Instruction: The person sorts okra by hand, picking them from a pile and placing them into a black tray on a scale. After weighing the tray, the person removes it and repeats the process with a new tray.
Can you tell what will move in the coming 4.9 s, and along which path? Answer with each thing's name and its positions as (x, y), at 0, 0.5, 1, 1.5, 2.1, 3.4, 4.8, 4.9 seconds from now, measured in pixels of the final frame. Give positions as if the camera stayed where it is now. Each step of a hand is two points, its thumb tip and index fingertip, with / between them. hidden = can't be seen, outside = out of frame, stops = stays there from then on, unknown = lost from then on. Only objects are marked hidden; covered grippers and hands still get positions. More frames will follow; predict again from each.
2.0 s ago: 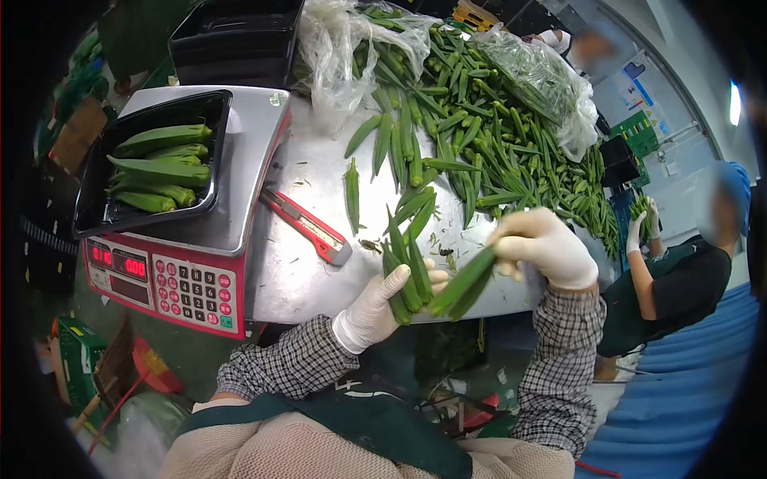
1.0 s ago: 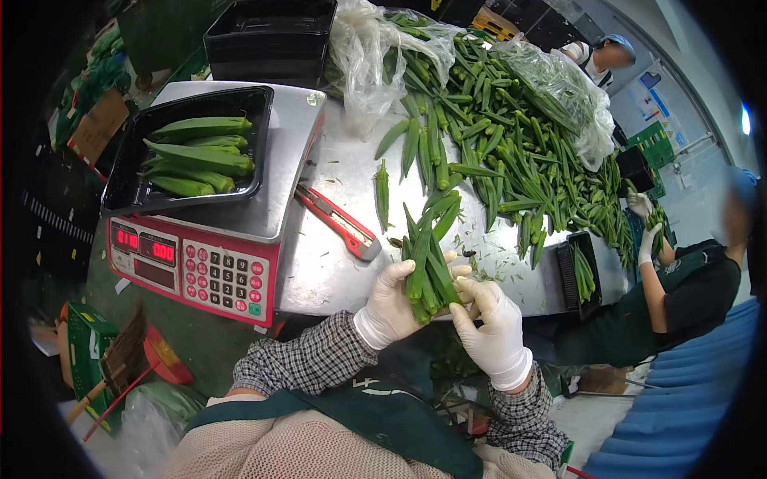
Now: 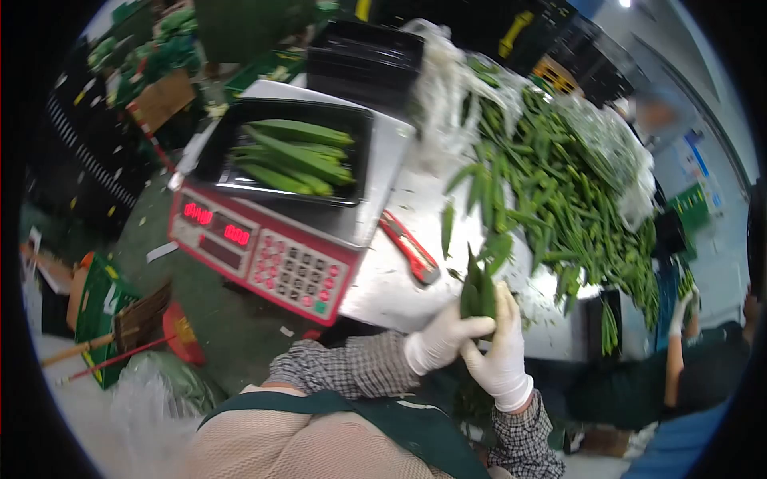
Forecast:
bunch of okra pods: (478, 291) (399, 149) (291, 157) (291, 157) (291, 157) (291, 157) hidden hidden
bunch of okra pods: hidden hidden (352, 86) (454, 281) (451, 282) hidden (467, 300) (466, 299)
left hand: (490, 318)/(500, 291) (415, 279)/(427, 237) (449, 299)/(456, 278) (469, 286)/(486, 276) (466, 289)/(482, 275) (474, 311)/(482, 303) (475, 309)/(485, 293) (474, 311)/(485, 296)
right hand: (469, 337)/(505, 283) (380, 217)/(386, 129) (358, 113)/(362, 99) (460, 298)/(470, 281) (470, 301)/(472, 289) (348, 168)/(372, 184) (539, 212)/(554, 184) (484, 147)/(493, 116)

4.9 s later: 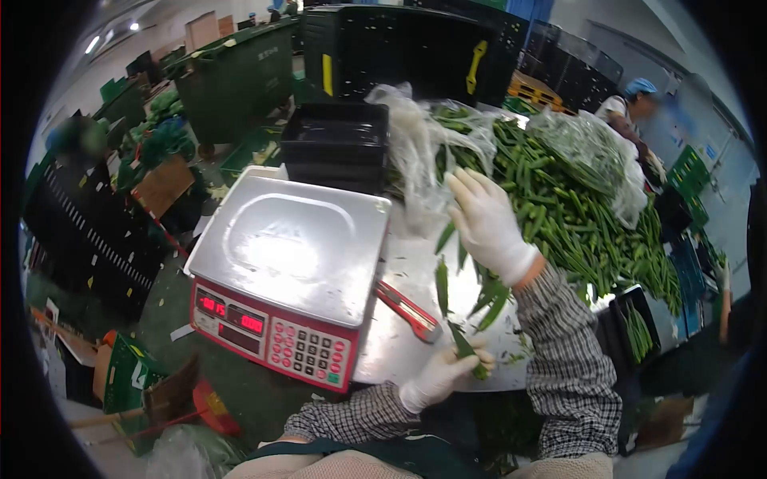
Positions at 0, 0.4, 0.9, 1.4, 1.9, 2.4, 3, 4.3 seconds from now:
black plastic tray: (337, 127) (335, 128) (277, 234) (286, 242) stops
left hand: (474, 359)/(486, 343) (473, 362)/(483, 362) (475, 361)/(484, 356) (470, 356)/(483, 346) (458, 333)/(474, 325) (465, 337)/(479, 330) (472, 346)/(478, 336) (481, 354)/(486, 343)
right hand: (452, 209)/(454, 177) (367, 151)/(367, 150) (310, 286)/(308, 264) (436, 275)/(448, 265) (486, 365)/(483, 340) (523, 316)/(525, 299) (509, 297)/(504, 284) (492, 333)/(492, 337)

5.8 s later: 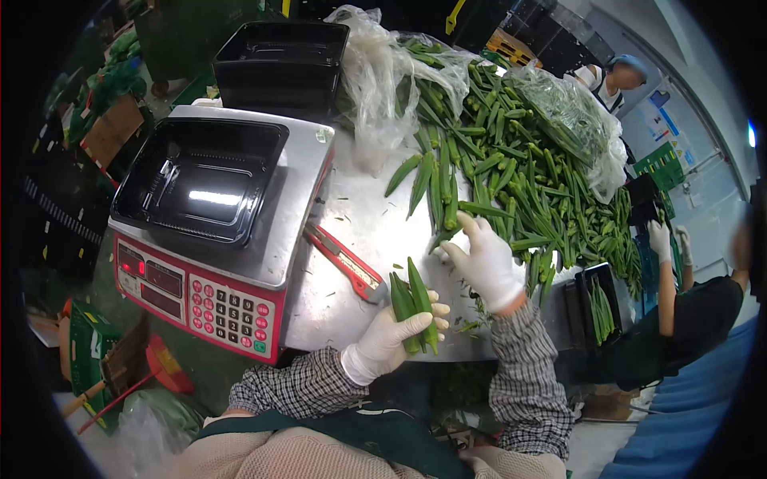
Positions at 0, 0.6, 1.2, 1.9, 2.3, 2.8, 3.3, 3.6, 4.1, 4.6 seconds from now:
left hand: (428, 316)/(433, 297) (425, 316)/(433, 294) (420, 318)/(425, 287) (411, 309)/(422, 288) (416, 313)/(427, 293) (394, 302)/(431, 293) (416, 324)/(432, 301) stops
right hand: (451, 241)/(462, 217) (513, 260)/(495, 255) (442, 189)/(453, 173) (446, 295)/(439, 281) (440, 188)/(447, 182) (454, 283)/(436, 272) (418, 181)/(397, 163) (429, 184)/(413, 166) (409, 185)/(399, 173) (473, 301)/(468, 276)

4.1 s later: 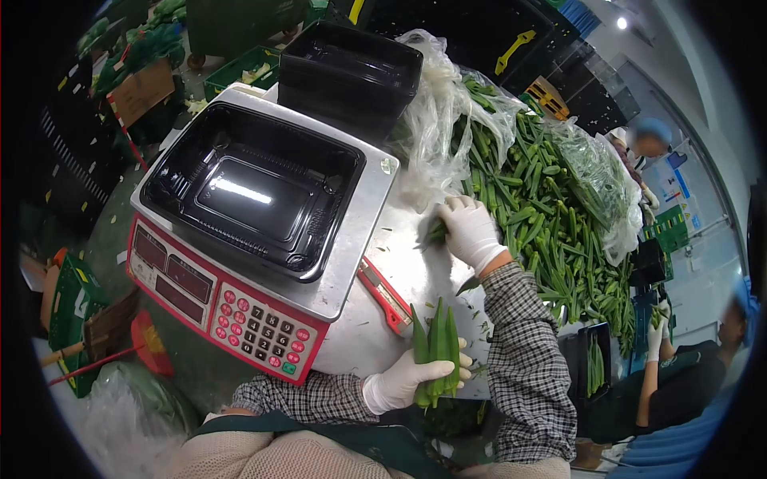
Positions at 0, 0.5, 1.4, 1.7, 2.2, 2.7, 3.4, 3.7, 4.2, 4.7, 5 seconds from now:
bunch of okra pods: (435, 352) (431, 347) (477, 395) (469, 387) (442, 342) (456, 355) (447, 352) (449, 345) (458, 351) (455, 353) (460, 359)
left hand: (449, 365)/(461, 343) (452, 366)/(463, 343) (501, 426)/(506, 406) (487, 404)/(510, 389) (466, 357)/(474, 336) (479, 373)/(488, 354) (468, 365)/(479, 347) (470, 365)/(482, 347) (473, 378)/(485, 351) (471, 393)/(478, 370) (473, 405)/(479, 379)
right hand: (451, 227)/(444, 214) (503, 351)/(501, 328) (517, 379)/(524, 350) (543, 397)/(544, 386) (530, 278)/(534, 271) (504, 339)/(501, 336) (537, 273)/(537, 263) (561, 310)/(566, 291) (484, 382)/(490, 360) (476, 393)/(495, 364) (495, 400)/(492, 370)

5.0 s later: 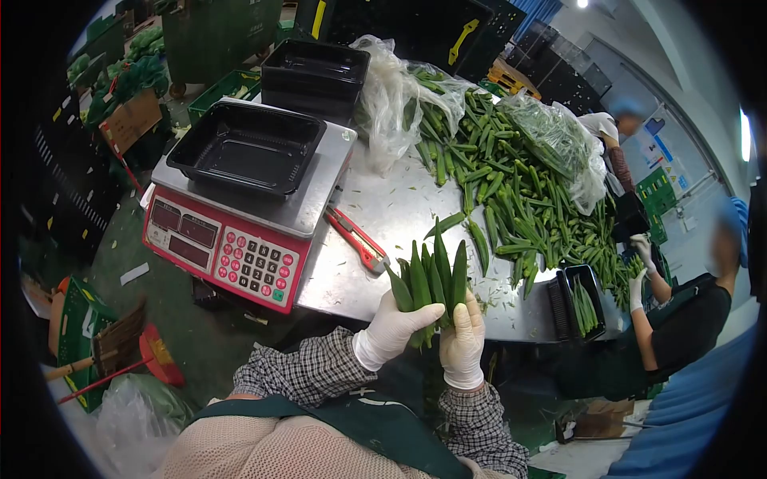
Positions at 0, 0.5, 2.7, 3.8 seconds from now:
bunch of okra pods: (429, 285) (424, 278) (259, 156) (259, 156)

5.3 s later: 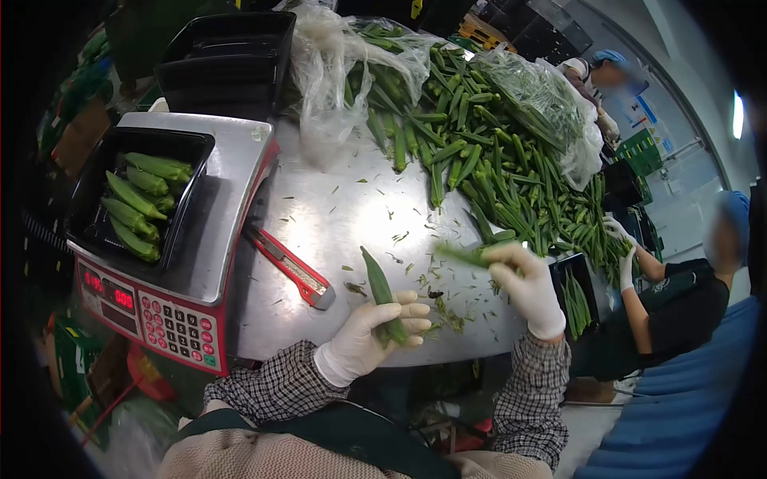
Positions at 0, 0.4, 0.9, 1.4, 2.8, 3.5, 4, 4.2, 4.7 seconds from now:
bunch of okra pods: (382, 295) (402, 310) (391, 302) (391, 305) (396, 308) (411, 305) (412, 307) (413, 307) (403, 308)
left hand: (398, 309)/(415, 300) (407, 329)/(427, 320) (399, 316)/(418, 300) (400, 314)/(416, 300) (407, 317)/(422, 304) (414, 327)/(433, 313) (417, 329)/(433, 315) (418, 329)/(434, 316) (410, 329)/(423, 307)
right hand: (492, 270)/(490, 259) (486, 227)/(482, 216) (508, 215)/(508, 212) (518, 275)/(511, 257) (516, 272)/(496, 258) (460, 276)/(454, 275) (512, 263)/(510, 245) (513, 287)/(512, 255) (441, 342)/(459, 288)

